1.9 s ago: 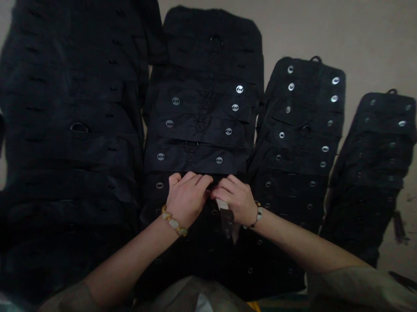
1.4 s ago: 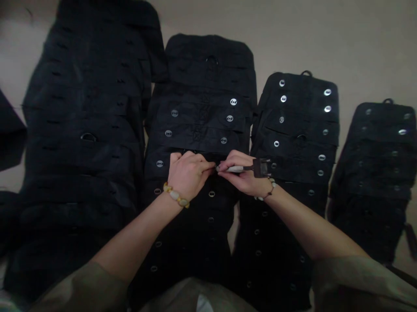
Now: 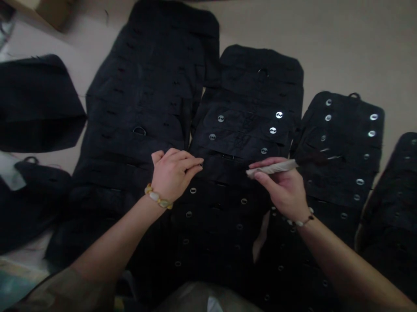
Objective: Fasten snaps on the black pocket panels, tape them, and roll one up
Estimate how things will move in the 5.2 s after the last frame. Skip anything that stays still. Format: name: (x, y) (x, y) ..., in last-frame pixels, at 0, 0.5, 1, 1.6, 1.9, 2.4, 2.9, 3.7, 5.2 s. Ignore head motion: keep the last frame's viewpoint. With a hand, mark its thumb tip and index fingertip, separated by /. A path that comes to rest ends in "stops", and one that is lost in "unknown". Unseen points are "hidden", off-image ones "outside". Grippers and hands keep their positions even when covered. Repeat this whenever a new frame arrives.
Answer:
pronged metal punch tool with wrapped handle: (288, 165) (226, 163) (225, 165) (193, 155) (212, 181) (243, 125) (227, 130) (220, 141) (242, 99)
left hand: (201, 164)/(204, 163) (196, 163)/(201, 162) (196, 163)/(199, 162) (192, 158)/(193, 158) (190, 161)/(195, 160) (210, 135)/(212, 138) (207, 136)/(206, 138) (205, 133)/(206, 136) (218, 118)/(217, 117)
right hand: (252, 173)/(256, 165) (205, 167)/(202, 163) (204, 167)/(200, 162) (193, 164)/(189, 162) (198, 167)/(197, 171) (218, 134)/(218, 131) (212, 135)/(210, 136) (214, 140)/(212, 142) (221, 114)/(222, 113)

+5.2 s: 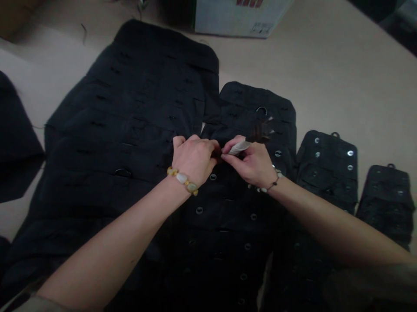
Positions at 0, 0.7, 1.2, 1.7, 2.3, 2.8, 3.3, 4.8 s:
pronged metal punch tool with wrapped handle: (247, 143) (220, 138) (203, 146) (246, 150) (366, 173) (320, 152) (290, 141) (313, 174)
left hand: (218, 155)/(217, 153) (215, 154)/(213, 146) (214, 155)/(211, 147) (218, 158)/(213, 150) (285, 157)/(284, 152) (278, 155)/(275, 154) (275, 152)/(275, 146) (270, 170)/(270, 170)
right hand: (223, 155)/(224, 154) (219, 155)/(215, 155) (219, 157)/(213, 153) (225, 159)/(223, 159) (318, 173)/(316, 167) (296, 156)/(294, 154) (283, 154)/(280, 152) (285, 173)/(288, 173)

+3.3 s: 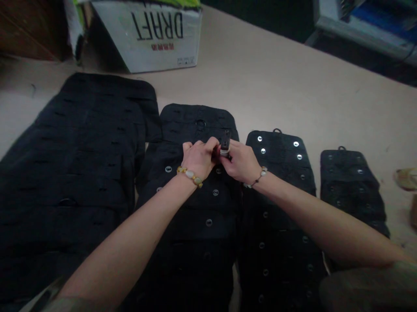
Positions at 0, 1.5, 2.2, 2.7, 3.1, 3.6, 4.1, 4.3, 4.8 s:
pronged metal punch tool with wrapped handle: (225, 145) (245, 170) (225, 160) (207, 163) (231, 163) (249, 184) (240, 187) (225, 186) (236, 187)
left hand: (218, 156)/(217, 151) (217, 173)/(219, 174) (214, 171)/(212, 163) (211, 172)/(212, 163) (214, 169)/(215, 165) (214, 194)/(215, 193) (212, 194)/(214, 191) stops
right hand: (222, 156)/(220, 156) (224, 174)/(225, 173) (217, 171)/(216, 171) (214, 172)/(210, 171) (219, 173)/(219, 170) (227, 195)/(228, 190) (221, 195)/(221, 192) (217, 194)/(216, 193) (216, 195)/(216, 193)

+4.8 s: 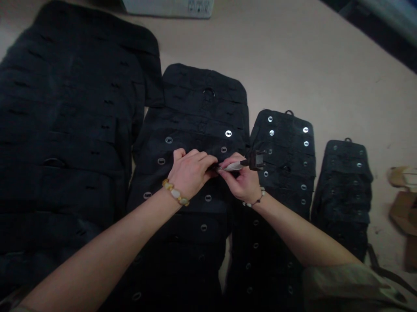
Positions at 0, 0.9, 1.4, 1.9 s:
pronged metal punch tool with wrapped handle: (244, 163) (228, 171) (251, 156) outside
left hand: (214, 169)/(216, 165) (212, 166)/(212, 160) (199, 286)/(202, 263) (199, 299)/(197, 268)
right hand: (220, 169)/(221, 168) (217, 172)/(215, 173) (235, 169)/(236, 161) outside

